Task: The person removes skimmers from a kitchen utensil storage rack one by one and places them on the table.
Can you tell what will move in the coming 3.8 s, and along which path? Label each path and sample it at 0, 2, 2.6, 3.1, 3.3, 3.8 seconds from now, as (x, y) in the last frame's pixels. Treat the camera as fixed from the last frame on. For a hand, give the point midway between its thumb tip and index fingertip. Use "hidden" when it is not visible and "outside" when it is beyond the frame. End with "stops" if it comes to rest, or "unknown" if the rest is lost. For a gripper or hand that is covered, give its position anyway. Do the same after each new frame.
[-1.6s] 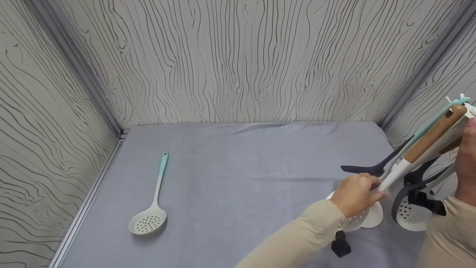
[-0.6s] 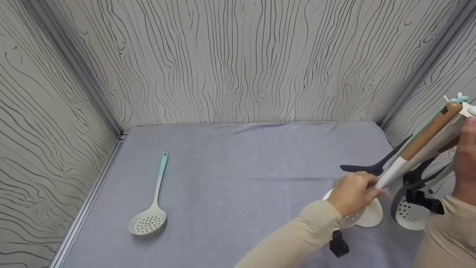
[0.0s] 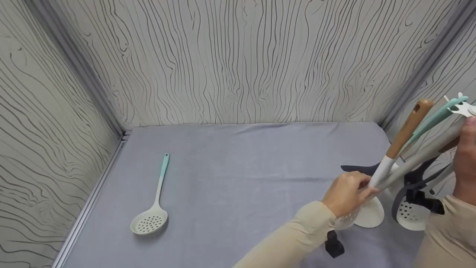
white skimmer with wooden handle: (381, 171) (313, 179) (304, 182) (298, 185) (296, 186) (285, 186)
left hand: (380, 193) (323, 195) (315, 197) (309, 201) (306, 201) (297, 201)

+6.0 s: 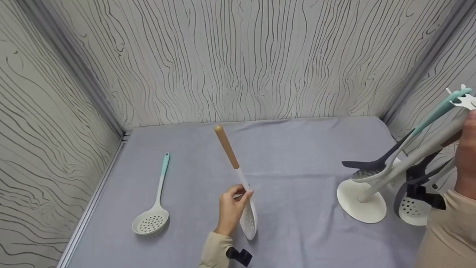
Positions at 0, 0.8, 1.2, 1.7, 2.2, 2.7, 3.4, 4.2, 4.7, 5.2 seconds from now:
white skimmer with wooden handle: (245, 183) (225, 184) (217, 185) (211, 186) (202, 182) (196, 181) (190, 182) stops
left hand: (257, 195) (237, 196) (230, 197) (223, 197) (214, 195) (207, 194) (200, 196) (199, 198) stops

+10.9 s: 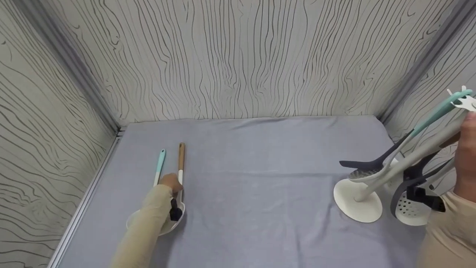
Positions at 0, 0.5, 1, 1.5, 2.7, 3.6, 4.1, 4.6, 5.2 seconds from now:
left hand: (185, 194) (188, 195) (192, 196) (196, 195) (266, 218) (287, 233) (290, 234) (294, 239) (293, 242)
right hand: outside outside outside outside outside outside (435, 161) (423, 157) (419, 155)

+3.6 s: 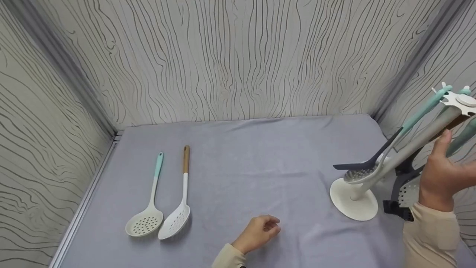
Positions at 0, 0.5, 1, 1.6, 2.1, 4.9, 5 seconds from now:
left hand: (286, 233) (290, 233) (293, 238) (293, 241) (289, 241) (310, 243) (312, 241)
right hand: outside (428, 157) (416, 154) (413, 151) (410, 153) (463, 116) (462, 116)

